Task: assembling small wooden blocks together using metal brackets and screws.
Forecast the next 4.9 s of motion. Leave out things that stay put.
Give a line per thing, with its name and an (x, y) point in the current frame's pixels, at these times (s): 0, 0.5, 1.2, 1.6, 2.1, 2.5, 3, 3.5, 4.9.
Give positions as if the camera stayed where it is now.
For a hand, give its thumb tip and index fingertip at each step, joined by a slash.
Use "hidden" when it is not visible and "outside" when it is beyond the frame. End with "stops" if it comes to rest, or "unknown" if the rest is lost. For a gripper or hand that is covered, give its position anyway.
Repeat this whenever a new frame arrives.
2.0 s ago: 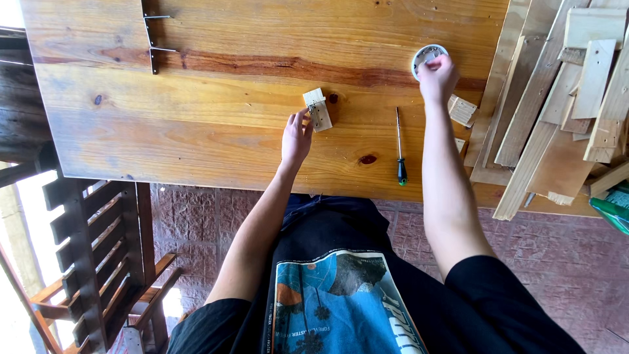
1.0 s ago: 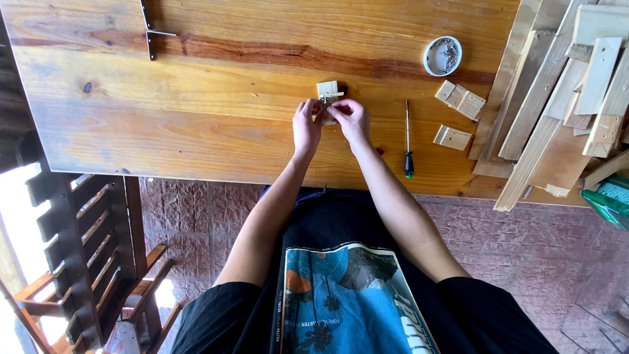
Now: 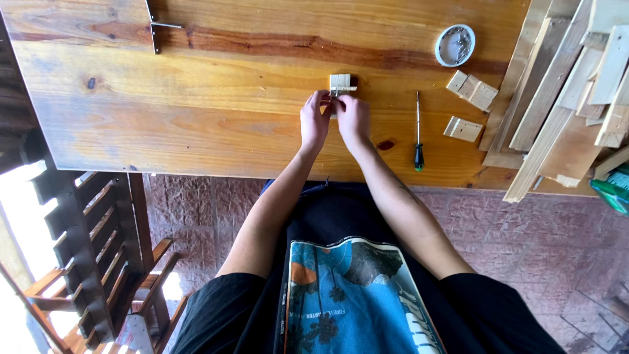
screwdriver with black and green handle: (419, 131) (419, 131) (419, 131) (419, 131) (419, 131) (419, 131) (404, 130) (372, 116) (357, 107)
right hand: (332, 100)/(334, 100) (341, 99)/(339, 95) (333, 95)/(333, 96) (332, 98)/(332, 97) (332, 94)/(331, 99) (378, 108)/(388, 106) (406, 141)/(417, 141) (382, 124)/(382, 118) (366, 114)/(365, 113)

